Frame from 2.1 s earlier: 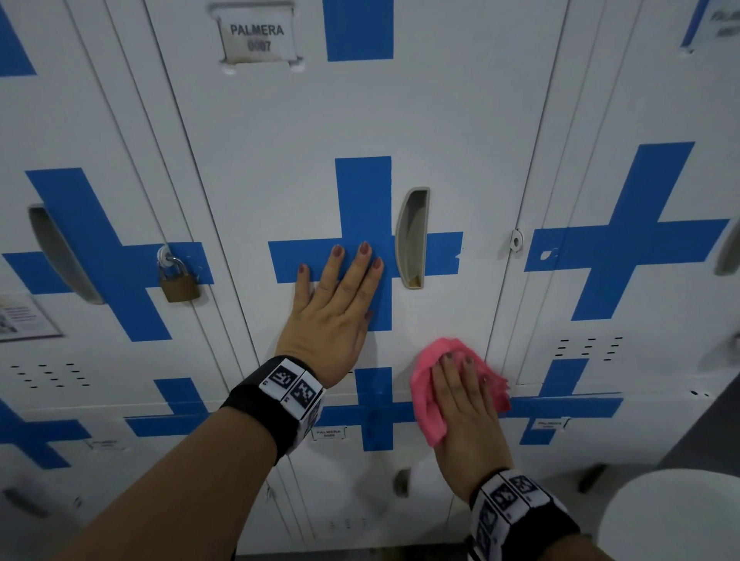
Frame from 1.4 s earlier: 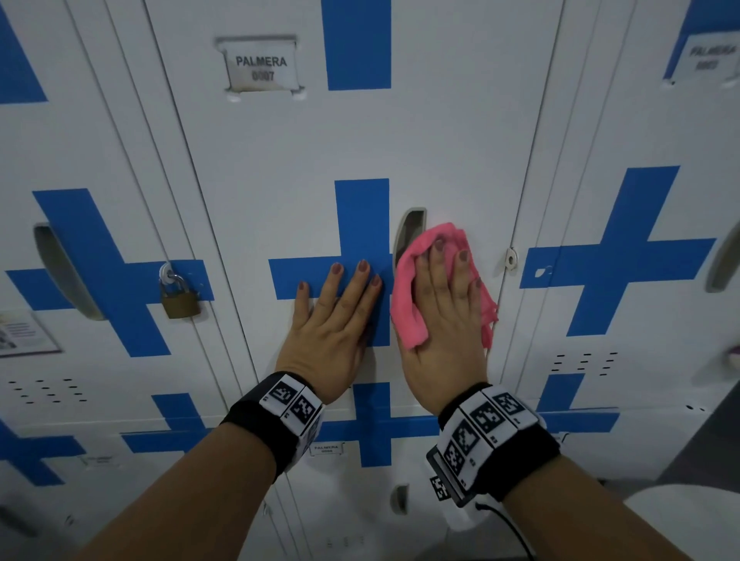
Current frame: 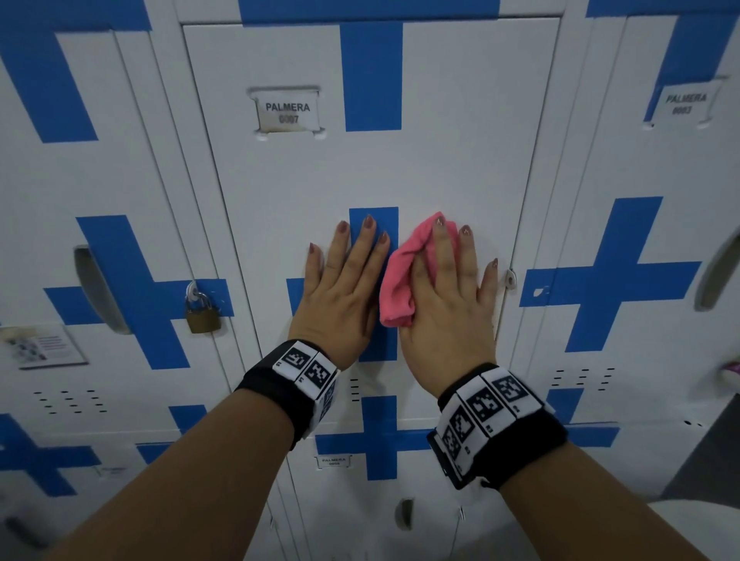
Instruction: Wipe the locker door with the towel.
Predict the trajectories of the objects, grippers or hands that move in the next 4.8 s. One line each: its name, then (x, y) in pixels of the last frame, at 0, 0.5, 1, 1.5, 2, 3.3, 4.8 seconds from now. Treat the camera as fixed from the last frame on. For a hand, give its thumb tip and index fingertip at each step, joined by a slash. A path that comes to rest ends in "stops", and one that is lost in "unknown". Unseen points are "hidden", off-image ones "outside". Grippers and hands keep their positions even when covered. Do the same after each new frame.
pink towel: (423, 271) (423, 273) (421, 286) (432, 313) (438, 327) (432, 297) (419, 330)
right hand: (403, 305)/(416, 240) (399, 307)/(420, 237) (403, 324)/(408, 252) (412, 349)/(409, 294) (415, 362)/(416, 316) (429, 315)/(429, 261) (416, 349)/(414, 327)

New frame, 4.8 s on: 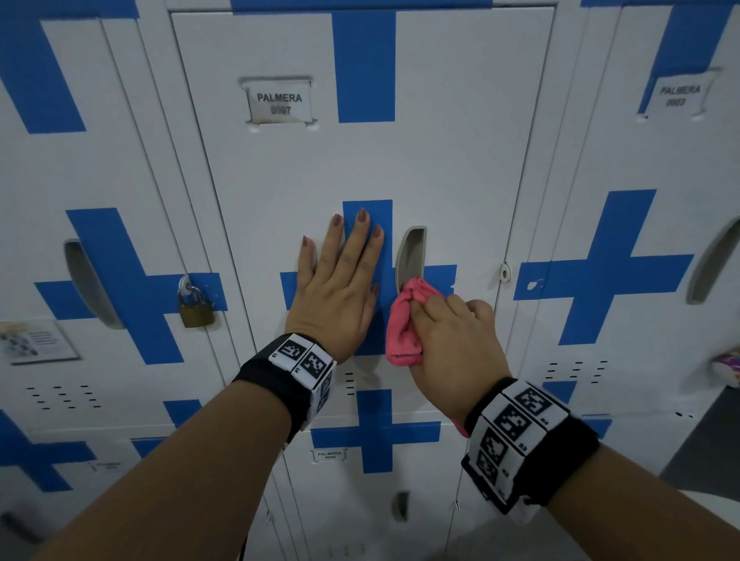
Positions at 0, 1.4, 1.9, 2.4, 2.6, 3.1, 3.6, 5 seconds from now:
pink towel: (414, 324) (411, 326) (433, 354) (442, 390) (435, 389) (388, 350) (403, 309) (391, 295)
left hand: (370, 282)/(372, 227) (370, 281)/(371, 226) (368, 283)/(374, 228) (427, 339)/(426, 278) (394, 346)/(419, 331) (365, 319)/(392, 295) (392, 271)/(408, 250) (410, 303)/(410, 262)
right hand: (410, 342)/(409, 320) (412, 350)/(412, 319) (422, 327)/(414, 333) (416, 331)/(412, 315) (412, 319)/(423, 321) (462, 246)/(458, 200) (439, 247)/(446, 191) (426, 251)/(444, 190)

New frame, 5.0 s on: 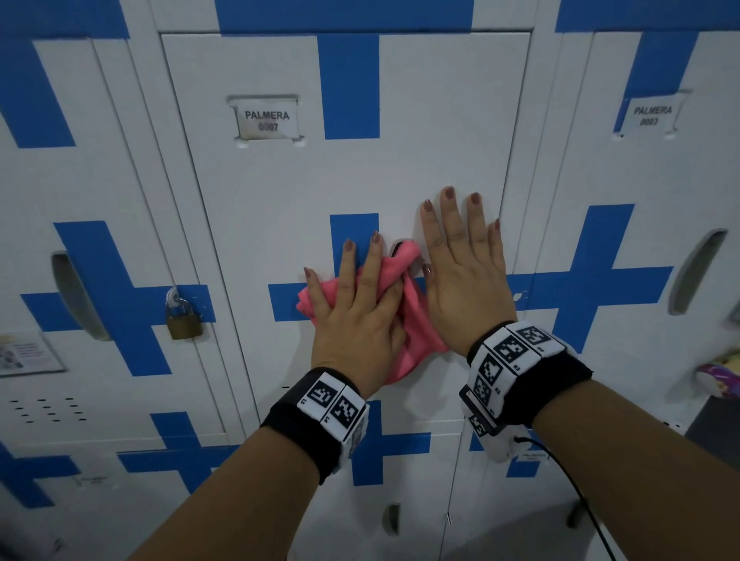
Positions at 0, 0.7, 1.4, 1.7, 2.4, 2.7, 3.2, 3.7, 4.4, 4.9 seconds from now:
pink towel: (379, 307) (372, 330) (381, 304) (381, 312) (378, 334) (380, 333) (377, 332) (383, 304) (386, 340) (392, 344)
left hand: (398, 314)/(397, 273) (404, 344)/(394, 314) (409, 303)/(397, 253) (405, 314)/(401, 265) (383, 343)/(395, 298) (383, 337)/(395, 298) (387, 339)/(392, 309) (403, 311)/(398, 253) (401, 363)/(397, 308) (411, 342)/(397, 292)
right hand: (412, 263)/(429, 204) (435, 267)/(432, 204) (415, 260)/(432, 203) (417, 262)/(430, 204) (436, 268)/(433, 203) (434, 267)/(434, 203) (434, 266)/(434, 203) (416, 260)/(433, 204) (432, 267)/(433, 204) (431, 267)/(433, 204)

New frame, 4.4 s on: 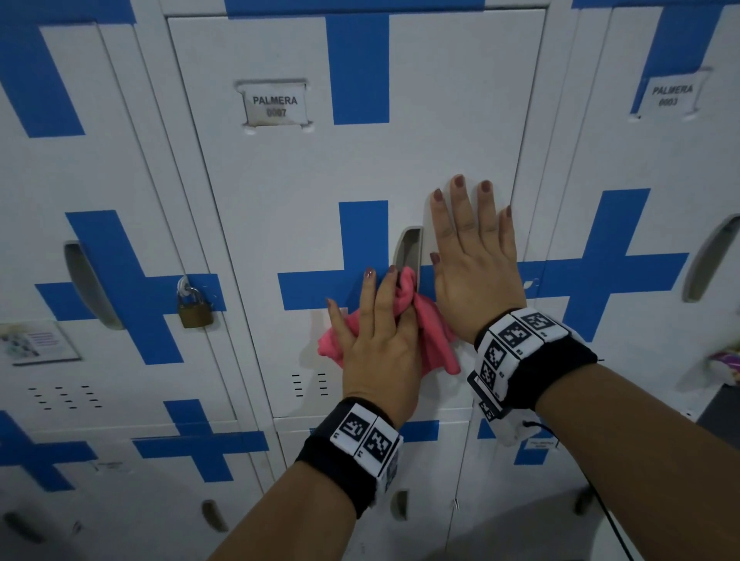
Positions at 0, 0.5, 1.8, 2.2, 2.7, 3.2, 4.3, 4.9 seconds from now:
pink towel: (395, 329) (401, 332) (395, 329) (394, 331) (392, 288) (383, 304) (390, 375) (406, 339)
left hand: (410, 351)/(406, 297) (420, 330)/(407, 280) (416, 327)/(407, 284) (404, 317)/(400, 289) (383, 276)/(387, 234) (408, 314)/(382, 252) (392, 389)/(419, 346) (396, 328)/(397, 300)
right hand: (442, 255)/(443, 190) (440, 255)/(443, 190) (442, 256)/(442, 189) (444, 256)/(443, 190) (441, 260)/(441, 192) (442, 258)/(443, 190) (444, 254)/(441, 191) (456, 251)/(447, 191)

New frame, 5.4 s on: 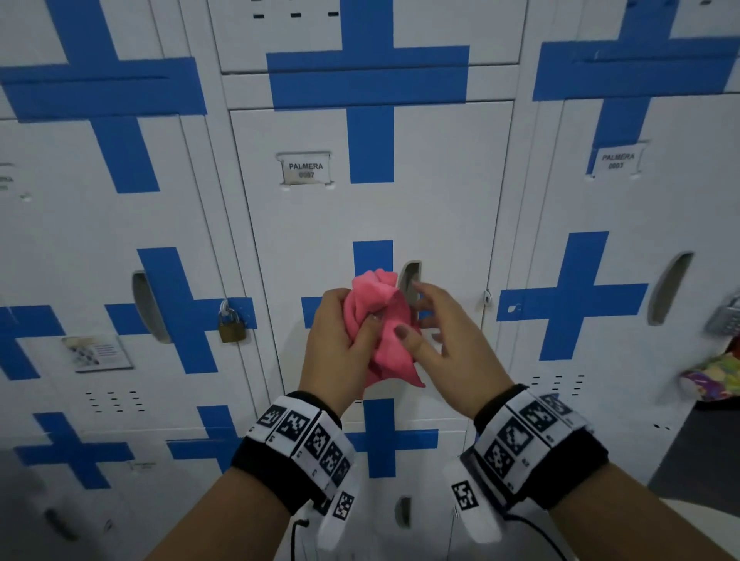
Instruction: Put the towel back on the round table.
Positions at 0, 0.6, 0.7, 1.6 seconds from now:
pink towel: (379, 326) (444, 429) (468, 444) outside
left hand: (377, 312)/(368, 298) (442, 388)/(430, 322) (453, 407)/(425, 328) outside
right hand: (397, 327)/(405, 284) (442, 356)/(431, 337) (485, 369)/(470, 351) outside

